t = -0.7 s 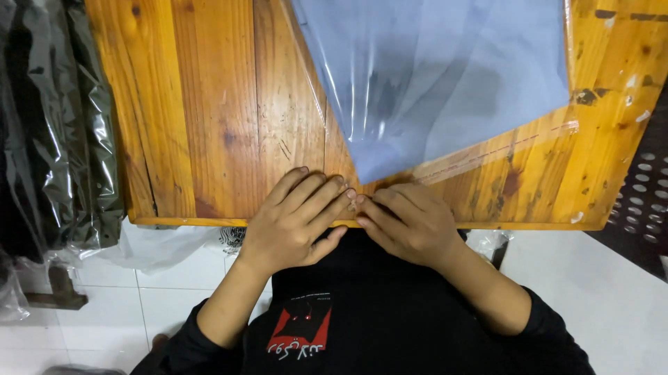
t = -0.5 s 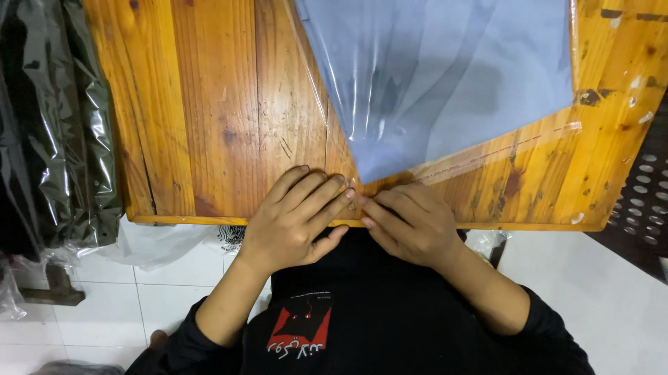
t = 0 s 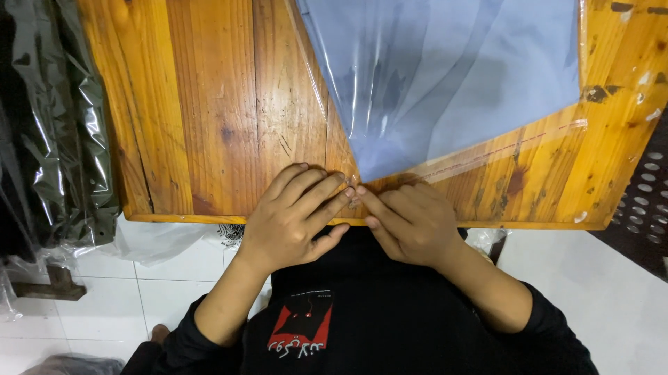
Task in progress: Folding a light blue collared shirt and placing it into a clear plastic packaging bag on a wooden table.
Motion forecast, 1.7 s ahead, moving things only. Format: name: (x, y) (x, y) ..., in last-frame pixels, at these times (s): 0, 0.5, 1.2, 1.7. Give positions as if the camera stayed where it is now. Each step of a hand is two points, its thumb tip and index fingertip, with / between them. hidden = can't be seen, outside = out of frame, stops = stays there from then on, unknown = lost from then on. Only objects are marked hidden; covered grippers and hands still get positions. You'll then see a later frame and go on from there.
left hand: (352, 223)/(353, 192) (350, 209)/(352, 192) (344, 205)/(351, 195) (342, 205)/(337, 204)
right hand: (370, 218)/(356, 195) (374, 228)/(368, 217) (366, 203)/(358, 192) (412, 212)/(409, 221)

